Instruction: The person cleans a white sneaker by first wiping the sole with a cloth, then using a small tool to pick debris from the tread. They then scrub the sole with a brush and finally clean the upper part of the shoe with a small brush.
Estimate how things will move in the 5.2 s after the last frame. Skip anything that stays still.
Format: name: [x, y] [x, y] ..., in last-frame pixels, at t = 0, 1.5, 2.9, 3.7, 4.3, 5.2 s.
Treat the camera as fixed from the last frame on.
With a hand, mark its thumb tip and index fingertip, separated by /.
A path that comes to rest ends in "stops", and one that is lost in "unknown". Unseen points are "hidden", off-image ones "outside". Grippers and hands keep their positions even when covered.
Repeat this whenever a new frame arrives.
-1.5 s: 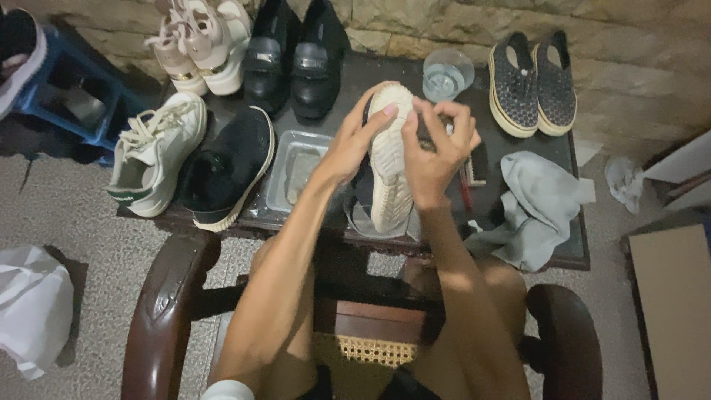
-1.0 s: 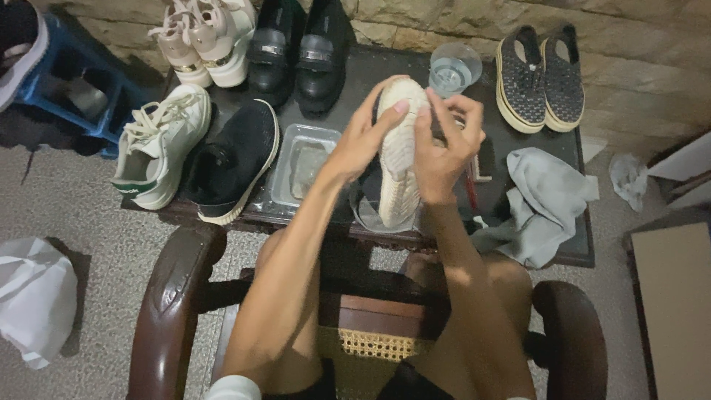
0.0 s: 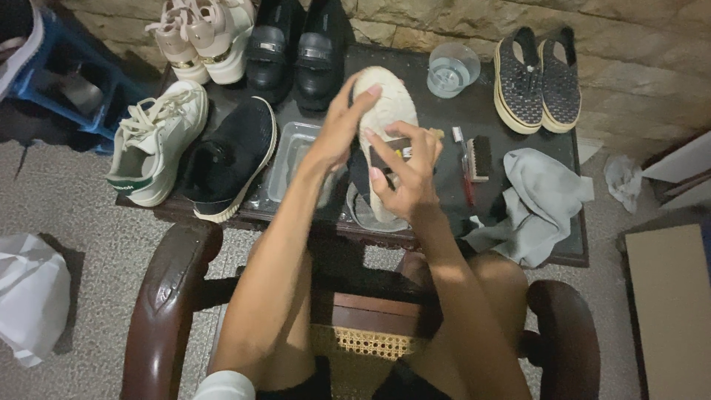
small dark scrub brush with yellow and white label: [396, 152] [378, 160] [373, 166] [416, 119] [412, 120] [406, 129]
right hand: [374, 167]/[368, 135] [364, 163]/[373, 138] [359, 166]/[368, 144] [401, 113]/[418, 90] [397, 115]/[417, 93] [391, 122]/[410, 102]

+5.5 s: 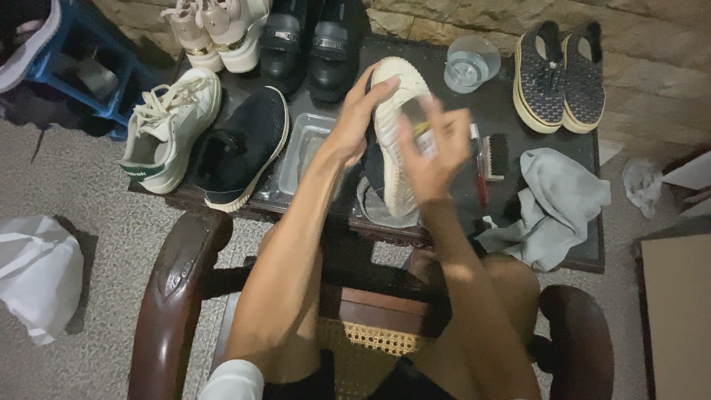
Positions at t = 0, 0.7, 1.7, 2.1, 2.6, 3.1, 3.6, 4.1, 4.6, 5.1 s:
small dark scrub brush with yellow and white label: [421, 124] [396, 137] [394, 153] [391, 157] [395, 131] [388, 159] [386, 155] [414, 123] [401, 161] [388, 158]
right hand: [403, 117]/[423, 97] [381, 134]/[398, 112] [377, 153]/[390, 129] [375, 154]/[388, 134] [378, 127]/[394, 106] [371, 157]/[384, 137] [368, 147]/[383, 129] [398, 112]/[420, 93] [384, 157]/[399, 137] [373, 152]/[386, 135]

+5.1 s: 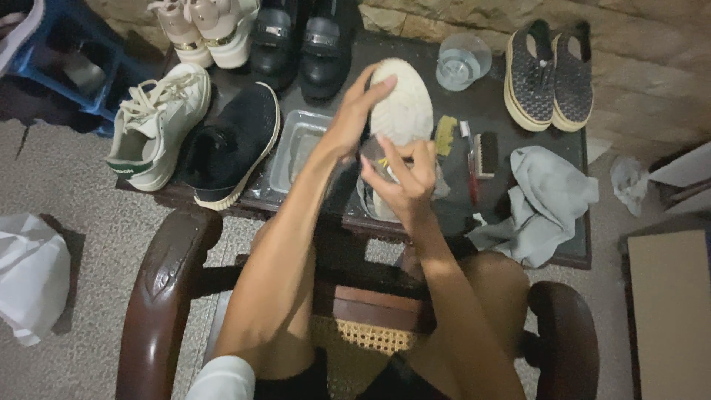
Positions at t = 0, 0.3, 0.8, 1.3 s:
small dark scrub brush with yellow and white label: [381, 160] [387, 159] [381, 155] [403, 129]
right hand: [367, 154]/[379, 137] [371, 154]/[385, 137] [365, 150]/[381, 133] [383, 123]/[402, 103]

